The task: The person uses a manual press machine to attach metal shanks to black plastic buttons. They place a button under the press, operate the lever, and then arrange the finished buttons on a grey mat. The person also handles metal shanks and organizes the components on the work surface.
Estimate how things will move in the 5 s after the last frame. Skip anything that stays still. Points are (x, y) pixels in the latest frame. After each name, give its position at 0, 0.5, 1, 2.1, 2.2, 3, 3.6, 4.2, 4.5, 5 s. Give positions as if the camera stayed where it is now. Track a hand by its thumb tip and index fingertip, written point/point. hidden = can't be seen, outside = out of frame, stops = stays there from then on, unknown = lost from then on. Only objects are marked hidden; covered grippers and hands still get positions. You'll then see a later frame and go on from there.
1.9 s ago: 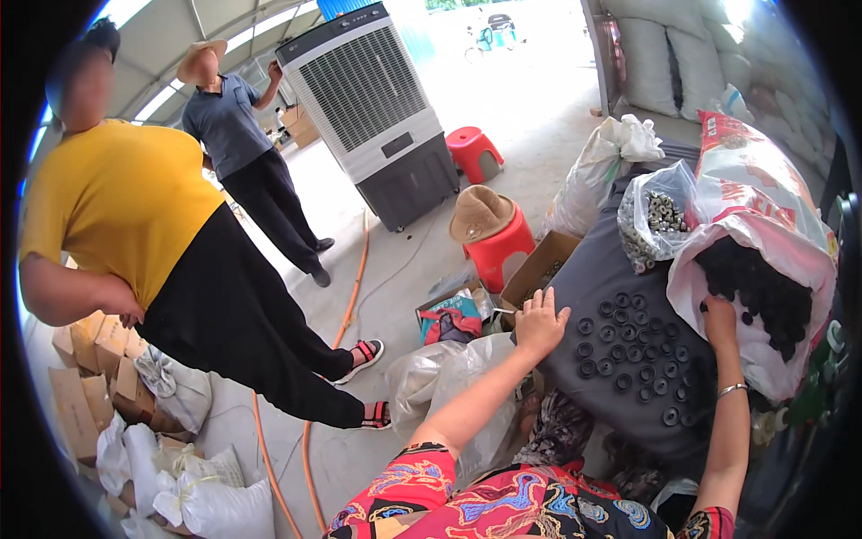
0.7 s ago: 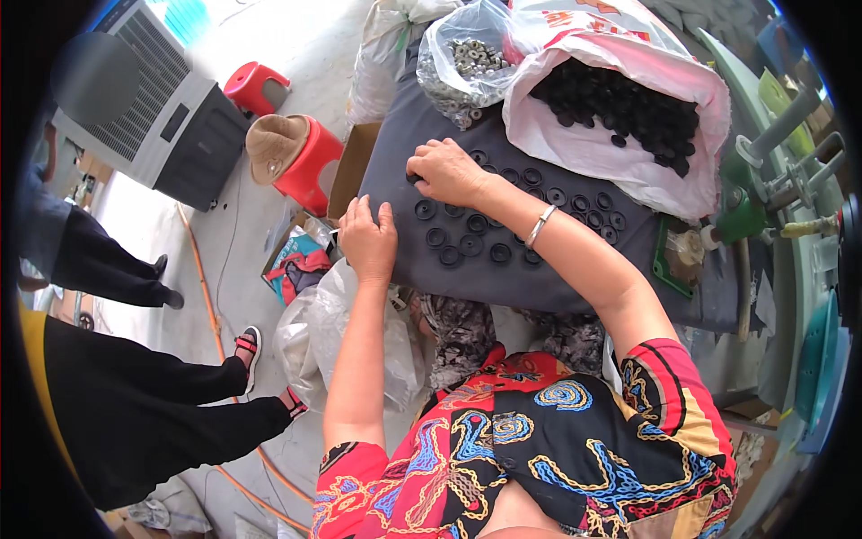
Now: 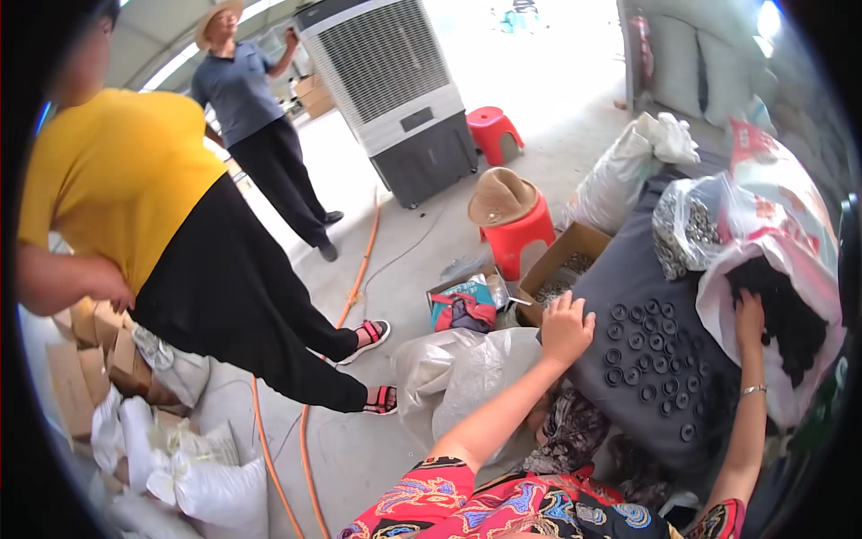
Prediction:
black plastic button: hidden hidden hidden hidden hidden hidden hidden (722, 310) (659, 289) (645, 285)
left hand: (589, 314)/(580, 300) (586, 313)/(578, 304) (574, 314)/(566, 297) (582, 316)/(575, 302) (581, 316)/(575, 302) (564, 319)/(559, 304) (577, 137)/(561, 119) (576, 306)/(568, 286) (579, 307)/(573, 288) (578, 311)/(574, 293)
right hand: (740, 304)/(743, 288) (734, 304)/(736, 287) (633, 295)/(640, 278) (743, 319)/(743, 307) (739, 315)/(739, 303) (686, 276)/(686, 269) (737, 297)/(738, 290) (718, 318)/(723, 306) (663, 299)/(664, 282) (644, 289)/(645, 282)

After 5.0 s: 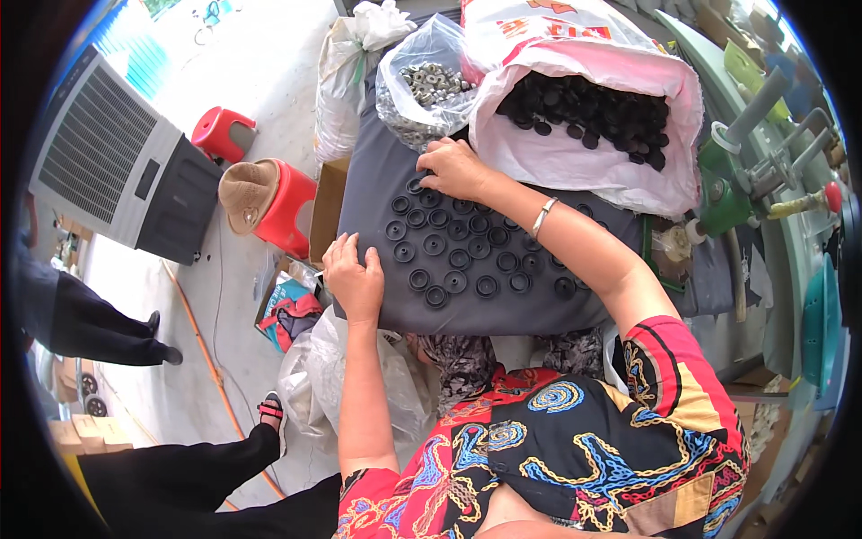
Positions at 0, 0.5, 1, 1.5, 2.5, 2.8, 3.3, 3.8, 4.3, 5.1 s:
handful of metal shanks: hidden hidden (423, 77) (450, 57) (428, 174) (458, 261) (483, 305) (491, 325) (494, 336) (473, 351)
left hand: (370, 250)/(354, 235) (367, 252)/(355, 238) (368, 253)/(356, 239) (367, 248)/(355, 234) (387, 198)/(418, 182) (436, 249)/(452, 248) (469, 275)/(493, 268) (474, 290)/(502, 294) (486, 304)/(502, 315) (439, 313)/(466, 329)
right hand: (428, 181)/(425, 173) (425, 111)/(426, 109) (415, 92)/(420, 75) (442, 51)/(449, 60) (417, 122)/(414, 142) (449, 260)/(452, 258) (478, 311)/(485, 304) (490, 330)/(497, 328) (500, 349)/(502, 341) (465, 316)/(459, 303)

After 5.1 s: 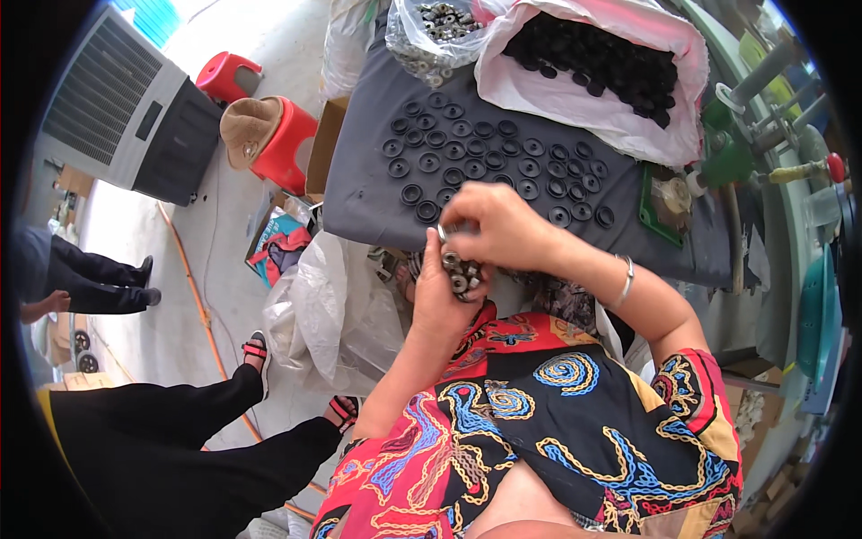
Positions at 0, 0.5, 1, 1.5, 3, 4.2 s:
handful of metal shanks: (461, 274) (395, 280) (395, 275) (416, 275) (405, 267) (447, 295)
round metal shank: (442, 233) (398, 164) stops
left hand: (428, 232)/(454, 248) (367, 250)/(389, 265) (368, 244)/(387, 256) (381, 234)/(405, 235) (377, 243)/(392, 246) (401, 243)/(438, 240)
right hand: (454, 231)/(448, 218) (407, 168)/(407, 161) (412, 167)/(409, 168) (395, 256)/(402, 248) (406, 147)/(410, 143) (441, 288)/(436, 271)

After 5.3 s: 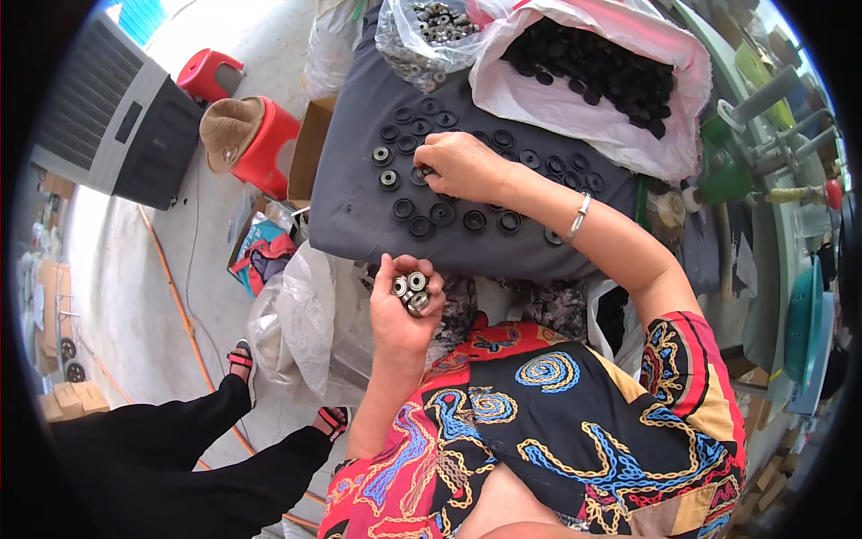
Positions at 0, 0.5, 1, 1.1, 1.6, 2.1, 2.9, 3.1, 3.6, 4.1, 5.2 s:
handful of metal shanks: (412, 291) (396, 288) (395, 276) (395, 274) (394, 264) (436, 292) (425, 291) (426, 286) (439, 287) (422, 287) (434, 276)
round metal shank: hidden hidden hidden hidden hidden (478, 222) (444, 162) stops
left hand: (384, 255)/(407, 264) (364, 255)/(388, 258) (382, 262)/(412, 251) (386, 251)/(413, 242) (387, 237)/(414, 238) (420, 259)/(440, 255) (406, 256)/(425, 255) (401, 248)/(428, 240) (411, 243)/(437, 247) (395, 251)/(421, 247) (402, 242)/(431, 238)
right hand: (433, 178)/(427, 168) (426, 176)/(430, 170) (429, 311)/(430, 304) (422, 304)/(427, 297) (431, 304)/(433, 293) (480, 229)/(472, 216) (451, 169)/(447, 157) (450, 166)/(450, 154) (438, 268)/(432, 256) (436, 130)/(429, 120) (430, 142)/(430, 129)

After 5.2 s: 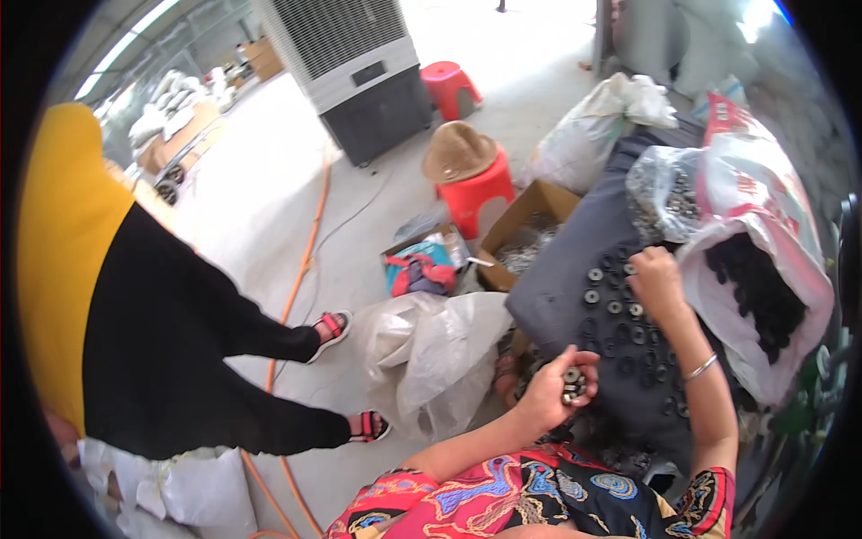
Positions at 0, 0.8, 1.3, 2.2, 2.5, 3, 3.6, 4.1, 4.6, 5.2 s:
handful of metal shanks: (574, 385) (587, 398) (580, 399) (563, 382) (561, 384) (558, 376) (567, 390) (573, 387) (567, 382) (559, 375)
round metal shank: hidden hidden hidden hidden hidden hidden hidden (633, 295) (643, 267) (643, 267)
left hand: (568, 347)/(590, 357) (585, 355)/(603, 370) (583, 357)/(597, 380) (560, 343)/(576, 363) (559, 345)/(576, 364) (548, 336)/(576, 352) (565, 341)/(591, 352) (566, 339)/(597, 359) (563, 342)/(589, 356) (552, 330)/(581, 344)
right hand: (626, 284)/(631, 274) (591, 399)/(595, 384) (594, 391)/(598, 379) (635, 257)/(638, 253) (633, 256)/(638, 254) (598, 317)/(602, 304) (576, 386)/(579, 368) (631, 308)/(634, 296) (642, 273)/(645, 269) (618, 303)/(623, 298)

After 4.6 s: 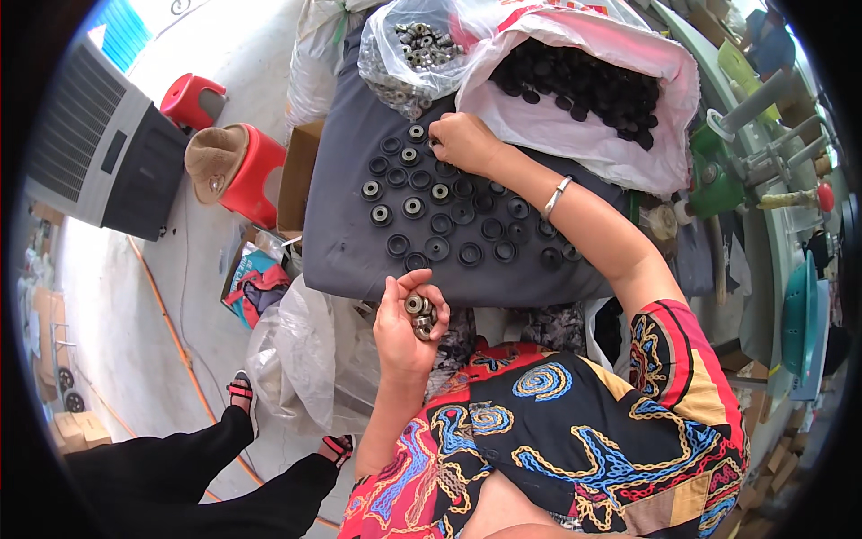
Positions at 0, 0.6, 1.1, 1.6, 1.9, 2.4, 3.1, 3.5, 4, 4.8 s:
handful of metal shanks: (420, 314) (409, 309) (427, 317) (439, 320) (428, 320) (423, 322) (436, 325) (452, 322) (457, 320) (465, 303)
round metal shank: hidden hidden hidden (453, 248) (448, 164) (439, 163) (448, 164) (448, 164) (448, 164) hidden
left hand: (386, 278)/(423, 274) (368, 274)/(408, 266) (392, 270)/(432, 258) (399, 275)/(438, 269) (392, 278)/(430, 275) (390, 282)/(422, 279) (403, 277)/(433, 270) (430, 278)/(458, 285) (435, 276)/(459, 286) (459, 262)/(473, 276)
right hand: (438, 148)/(439, 141) (423, 197)/(426, 188) (430, 314)/(431, 296) (456, 253)/(453, 243) (451, 169)/(449, 161) (443, 167)/(447, 165) (448, 330)/(436, 314) (461, 300)/(459, 294) (467, 306)/(457, 282) (525, 272)/(535, 234)

